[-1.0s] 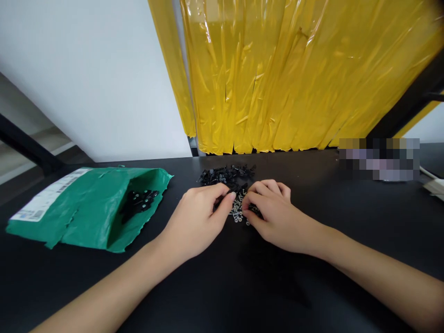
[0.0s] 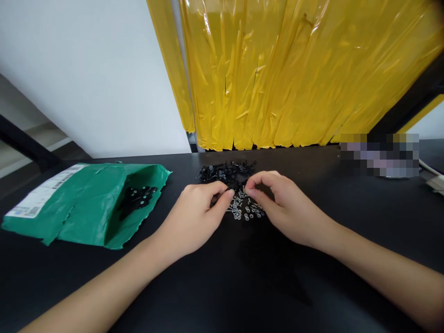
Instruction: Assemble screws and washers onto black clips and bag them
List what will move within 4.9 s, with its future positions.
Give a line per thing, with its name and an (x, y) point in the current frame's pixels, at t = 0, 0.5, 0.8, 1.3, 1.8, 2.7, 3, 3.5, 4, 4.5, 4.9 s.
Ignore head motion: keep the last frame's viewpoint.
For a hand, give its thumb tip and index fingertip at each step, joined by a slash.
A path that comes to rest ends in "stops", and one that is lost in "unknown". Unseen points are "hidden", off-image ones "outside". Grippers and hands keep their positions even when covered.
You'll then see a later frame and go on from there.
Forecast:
black plastic clip: (233, 191) (235, 193) (239, 195) (239, 196) (240, 196) (242, 195) (238, 193) (238, 194) (233, 185) (239, 199) (242, 211)
left hand: (233, 193)/(226, 211) (238, 196)/(236, 217) (242, 201)/(241, 221) (242, 200)/(241, 220) (245, 202)/(241, 223) (241, 199)/(241, 212) (240, 198)/(245, 196) (243, 199)/(244, 183) (230, 188)/(231, 184) (236, 206)/(235, 198) (234, 216)/(239, 211)
right hand: (250, 193)/(246, 197) (244, 194)/(239, 194) (245, 193)/(241, 195) (244, 198)/(240, 198) (243, 197)/(238, 191) (245, 203)/(235, 191) (246, 202)/(235, 188) (247, 203)/(234, 192) (246, 193)/(239, 186) (235, 203)/(232, 206) (239, 198)/(234, 202)

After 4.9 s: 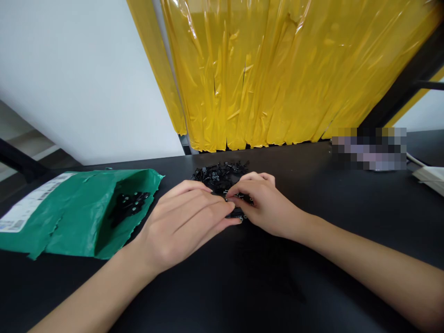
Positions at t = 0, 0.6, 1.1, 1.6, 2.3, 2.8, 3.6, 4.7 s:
right hand: (233, 199)/(229, 204) (232, 202)/(228, 207) (233, 217)/(240, 202) (235, 217)/(238, 208) (233, 215)/(236, 213) (232, 210)/(238, 212) (237, 198)/(235, 202) (233, 208)/(238, 209)

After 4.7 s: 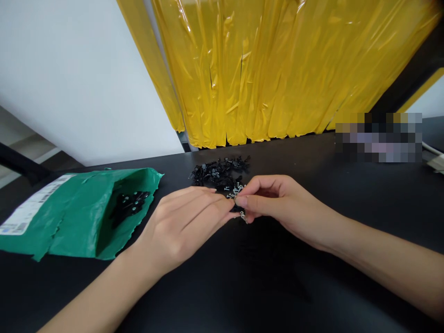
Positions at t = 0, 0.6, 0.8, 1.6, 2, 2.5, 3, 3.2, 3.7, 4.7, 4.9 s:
black plastic clip: (236, 209) (236, 210) (236, 206) (229, 198) (231, 193) (235, 197) (241, 202) (236, 203) (241, 204) (232, 188) (234, 187)
small silver screw: hidden hidden (235, 197) (252, 182) (238, 190) hidden hidden hidden hidden hidden hidden
left hand: (234, 216)/(232, 209) (232, 216)/(232, 208) (231, 216)/(232, 207) (233, 203)/(225, 203) (233, 196)/(227, 206) (244, 204)/(234, 222) (250, 210)/(239, 205) (244, 212)/(238, 201) (236, 214)/(243, 208) (232, 189)/(230, 187) (233, 190)/(232, 188)
right hand: (233, 206)/(238, 206) (233, 205)/(238, 206) (234, 199)/(232, 196) (248, 173)/(245, 183) (239, 197)/(237, 191) (242, 213)/(225, 210) (246, 208)/(231, 208) (245, 207)/(232, 206) (241, 208)/(232, 201) (242, 209)/(247, 200) (242, 204)/(243, 195)

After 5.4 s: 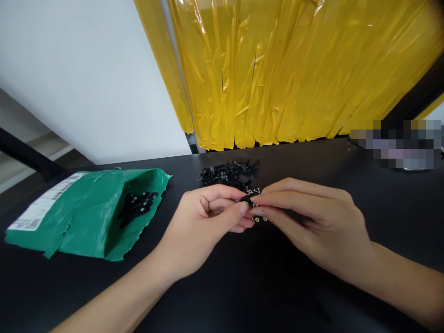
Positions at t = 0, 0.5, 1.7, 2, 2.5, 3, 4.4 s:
black plastic clip: (248, 201) (249, 211) (252, 214) (253, 214) (254, 218) (254, 221) hidden
left hand: (254, 203)/(249, 200) (258, 213)/(254, 213) (263, 222)/(257, 216) (261, 218)/(256, 214) stops
right hand: (260, 207)/(252, 205) (264, 212)/(258, 218) (262, 226)/(252, 219) (261, 225)/(254, 221) (264, 225)/(248, 221) (261, 230)/(257, 220) (265, 220)/(257, 224)

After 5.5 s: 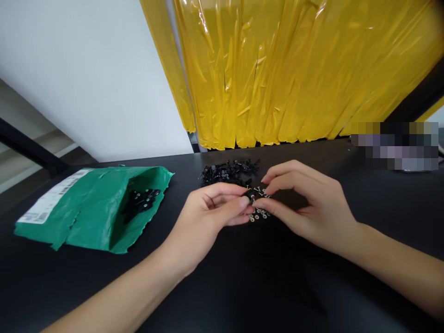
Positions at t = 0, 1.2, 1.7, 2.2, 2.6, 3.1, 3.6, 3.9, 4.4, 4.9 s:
black plastic clip: (249, 196) (253, 201) (242, 182) (157, 174) hidden hidden hidden hidden hidden hidden
black plastic clip: hidden hidden hidden hidden hidden hidden (229, 183) (235, 187) (248, 193) (234, 186)
left hand: (255, 198)/(249, 195) (259, 209)/(255, 193) (236, 193)/(238, 175) (157, 179)/(158, 174) (140, 187)/(149, 182) (215, 185)/(218, 179) (227, 187)/(225, 186) (235, 192)/(230, 194) (241, 194)/(248, 200) (234, 188)/(227, 179)
right hand: (259, 202)/(264, 201) (258, 204)/(256, 207) (259, 184)/(254, 186) (258, 194)/(254, 199) (259, 198)/(253, 203) (259, 204)/(258, 203) (261, 203)/(261, 206) (255, 198)/(248, 183) (256, 192)/(254, 199) (255, 199)/(255, 203)

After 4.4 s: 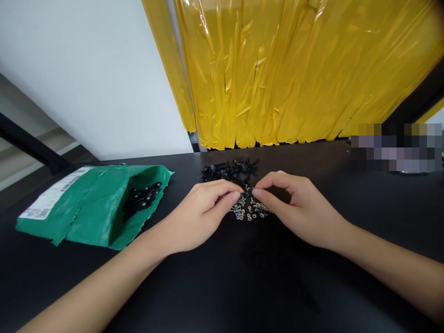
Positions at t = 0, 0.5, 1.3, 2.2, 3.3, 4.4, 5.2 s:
black plastic clip: (246, 192) (232, 185) (223, 184) (240, 210) (238, 201) (239, 202) (245, 192)
small silver fastener: hidden hidden hidden (247, 206) (250, 198) (250, 197) (253, 191)
left hand: (239, 194)/(246, 199) (233, 187)/(225, 178) (238, 193)/(228, 176) (251, 218)/(240, 209) (240, 206)/(240, 200) (242, 208)/(245, 197) (243, 202)/(238, 198)
right hand: (254, 191)/(252, 199) (253, 199)/(252, 202) (259, 204)/(258, 209) (243, 213)/(247, 212) (248, 206)/(248, 214) (250, 198)/(250, 211) (255, 195)/(251, 202)

